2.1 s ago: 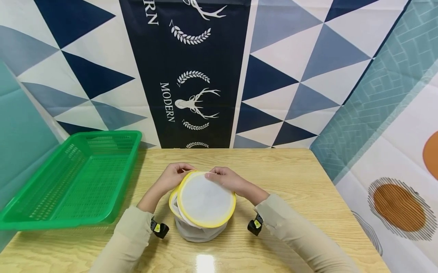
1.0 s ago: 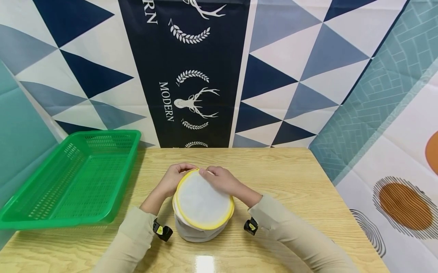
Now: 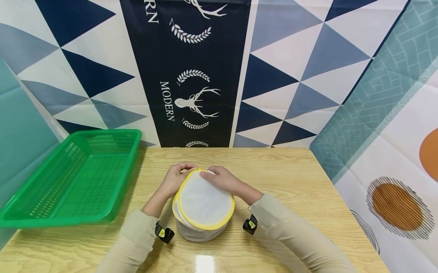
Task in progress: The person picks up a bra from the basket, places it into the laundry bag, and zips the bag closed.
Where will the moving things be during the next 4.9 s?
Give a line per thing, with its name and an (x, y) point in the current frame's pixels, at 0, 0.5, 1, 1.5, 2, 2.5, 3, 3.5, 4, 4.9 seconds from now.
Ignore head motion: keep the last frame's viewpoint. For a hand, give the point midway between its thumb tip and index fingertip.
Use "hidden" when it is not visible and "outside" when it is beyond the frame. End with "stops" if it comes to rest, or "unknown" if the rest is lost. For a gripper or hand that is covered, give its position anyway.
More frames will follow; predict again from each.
white mesh laundry bag with yellow trim: (203, 205) (206, 203) (206, 202) (205, 201) (206, 201) (207, 200) (202, 195) (204, 195) (205, 196) (206, 198)
left hand: (203, 169) (202, 168) (201, 167) (200, 166) (199, 166) (197, 165) (188, 163) (192, 163) (195, 164) (198, 164)
right hand: (209, 176) (213, 173) (215, 172) (214, 172) (217, 172) (221, 170) (224, 166) (222, 167) (206, 163) (209, 169)

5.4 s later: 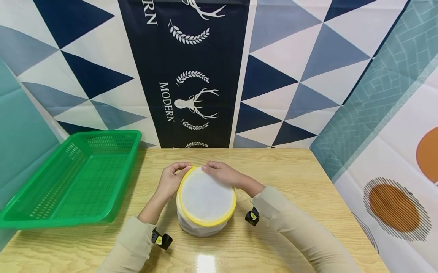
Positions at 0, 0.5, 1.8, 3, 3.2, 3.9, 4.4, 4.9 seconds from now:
right hand: (210, 170) (210, 170) (213, 169) (216, 167) (215, 167) (218, 167) (215, 163) (211, 161)

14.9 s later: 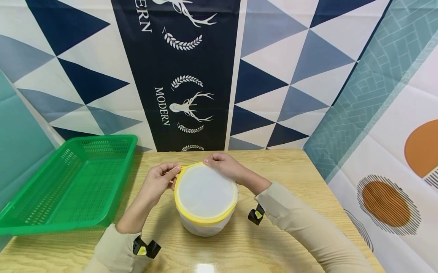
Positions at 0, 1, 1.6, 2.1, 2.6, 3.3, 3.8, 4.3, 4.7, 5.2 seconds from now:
right hand: (212, 164) (200, 169) (203, 169) (205, 168) (206, 167) (204, 167) (207, 170) (217, 171) (217, 169) (221, 169)

